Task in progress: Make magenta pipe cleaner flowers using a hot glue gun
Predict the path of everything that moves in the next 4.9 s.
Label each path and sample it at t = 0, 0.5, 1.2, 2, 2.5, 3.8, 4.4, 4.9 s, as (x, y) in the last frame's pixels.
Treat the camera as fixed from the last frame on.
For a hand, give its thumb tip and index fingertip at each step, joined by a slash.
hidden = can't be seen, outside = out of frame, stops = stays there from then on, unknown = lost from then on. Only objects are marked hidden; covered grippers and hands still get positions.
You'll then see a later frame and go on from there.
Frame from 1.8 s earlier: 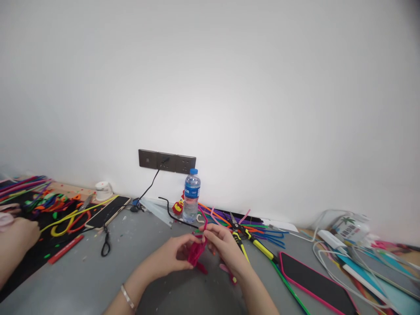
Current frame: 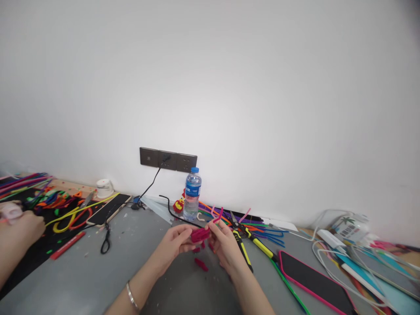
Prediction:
long magenta pipe cleaner: (213, 222) (212, 222) (212, 221) (215, 235) (212, 241) (215, 225) (205, 235) (208, 235)
flat bundle of magenta pipe cleaners: (200, 234) (199, 236) (199, 238) (201, 248) (199, 263) (195, 264) stops
left hand: (193, 227)/(200, 231) (194, 230)/(196, 234) (197, 235)/(194, 237) (202, 245)/(199, 247) (203, 252)/(200, 258) (198, 236)/(199, 239) (197, 238)/(192, 247) (199, 237)/(195, 248)
right hand: (210, 222)/(211, 227) (208, 222)/(210, 227) (207, 225)/(208, 229) (204, 250)/(208, 251) (206, 265)/(210, 264) (203, 229)/(205, 232) (192, 244)/(196, 247) (198, 243)/(199, 244)

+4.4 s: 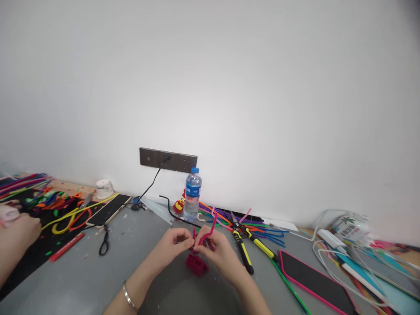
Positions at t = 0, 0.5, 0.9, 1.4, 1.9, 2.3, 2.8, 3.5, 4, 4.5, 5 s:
long magenta pipe cleaner: (206, 236) (209, 236) (208, 240) (207, 237) (206, 226) (206, 225) (205, 224) (207, 230) (208, 229) (193, 236) (195, 233)
left hand: (197, 239)/(192, 248) (199, 238)/(196, 250) (203, 256)/(200, 264) (204, 256)/(202, 264) (195, 238)/(195, 239) (192, 234)/(193, 239) (194, 235)/(193, 242) (197, 234)/(188, 241) (199, 238)/(196, 235) (189, 225)/(182, 221) (190, 228)/(190, 229)
right hand: (193, 245)/(196, 248) (199, 244)/(199, 245) (201, 261)/(197, 249) (200, 257)/(200, 253) (200, 232)/(197, 233) (198, 231)/(195, 235) (206, 227)/(204, 223) (202, 227)/(205, 232) (201, 229)/(202, 232) (191, 234)/(192, 240) (194, 236)/(197, 234)

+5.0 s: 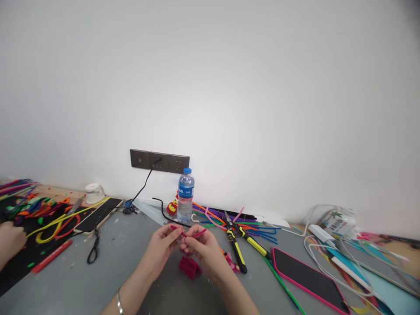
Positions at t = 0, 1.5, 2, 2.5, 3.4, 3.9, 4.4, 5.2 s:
long magenta pipe cleaner: (186, 234) (191, 242) (193, 250) (193, 259) (196, 238) (194, 237) stops
left hand: (182, 230)/(181, 231) (189, 238)/(186, 235) (194, 259)/(189, 247) (194, 281)/(197, 263) (195, 247)/(191, 259) (195, 246)/(187, 255) (192, 240)/(192, 242) (189, 242)/(191, 248)
right hand: (185, 238)/(188, 236) (191, 245)/(197, 246) (195, 250)/(198, 251) (193, 267)/(197, 262) (190, 241)/(197, 241) (192, 239)/(197, 235) (196, 229)/(197, 238) (194, 236)/(192, 236)

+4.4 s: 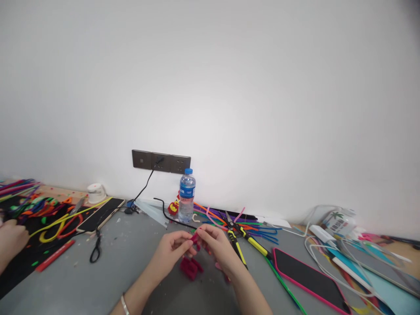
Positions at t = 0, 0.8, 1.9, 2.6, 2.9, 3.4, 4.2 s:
long magenta pipe cleaner: (194, 238) (193, 236) (191, 235) (192, 238) (187, 237) (184, 237) (188, 236)
short folded magenta pipe cleaner piece: (198, 267) (198, 267) (198, 267) (198, 267) (197, 264) (194, 243) (190, 244)
left hand: (193, 240)/(194, 242) (191, 242)/(193, 247) (190, 240)/(189, 241) (190, 241)/(190, 244) (187, 239)/(188, 245) (188, 240)/(185, 239) (191, 238)/(189, 238)
right hand: (197, 228)/(198, 237) (196, 235)/(194, 236) (194, 236)/(193, 234) (194, 237)/(192, 242) (198, 256)/(196, 256) (199, 249)/(198, 251) (191, 235)/(192, 240)

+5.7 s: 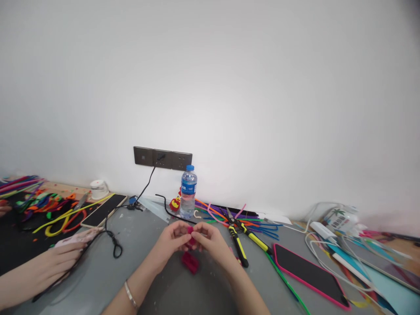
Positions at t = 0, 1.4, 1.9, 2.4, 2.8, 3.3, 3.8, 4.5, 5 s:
long magenta pipe cleaner: (190, 232) (192, 245) (199, 227) (199, 224) (199, 220) (193, 229) (189, 228) stops
flat bundle of magenta pipe cleaners: (190, 262) (190, 262) (190, 261) (190, 258) (192, 237) (187, 228) stops
short folded magenta pipe cleaner piece: (192, 240) (195, 252) (197, 255) stops
left hand: (194, 234)/(193, 232) (193, 242)/(191, 243) (189, 274)/(193, 251) (187, 264)/(192, 254) (191, 239)/(192, 231) (188, 231)/(188, 224) (188, 231)/(188, 223) (188, 230)/(184, 224) (189, 231)/(184, 225)
right hand: (190, 232)/(193, 234) (191, 241)/(196, 241) (200, 230)/(207, 231) (200, 227)/(203, 225) (203, 222)/(202, 221) (196, 229)/(197, 232) (195, 230)/(194, 233) (194, 232)/(196, 236) (193, 233)/(195, 239)

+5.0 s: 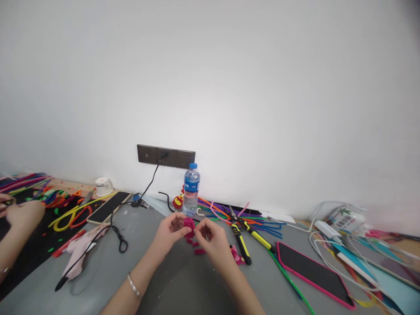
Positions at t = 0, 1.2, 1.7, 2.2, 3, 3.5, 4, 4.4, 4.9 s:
long magenta pipe cleaner: (191, 224) (185, 220) (188, 221) (186, 219) (182, 212) (171, 204) (175, 207) stops
flat bundle of magenta pipe cleaners: (188, 225) (184, 223) (187, 224) (185, 221) (181, 214) (171, 206) (173, 209) stops
pale pink hot glue gun: (79, 252) (79, 252) (79, 252) (83, 245) (206, 214) (210, 214) (198, 220) stops
left hand: (192, 228)/(187, 222) (189, 225)/(188, 218) (191, 227)/(188, 220) (189, 223)/(186, 218) (184, 216)/(181, 210) (172, 207)/(168, 203) (179, 212)/(176, 206) stops

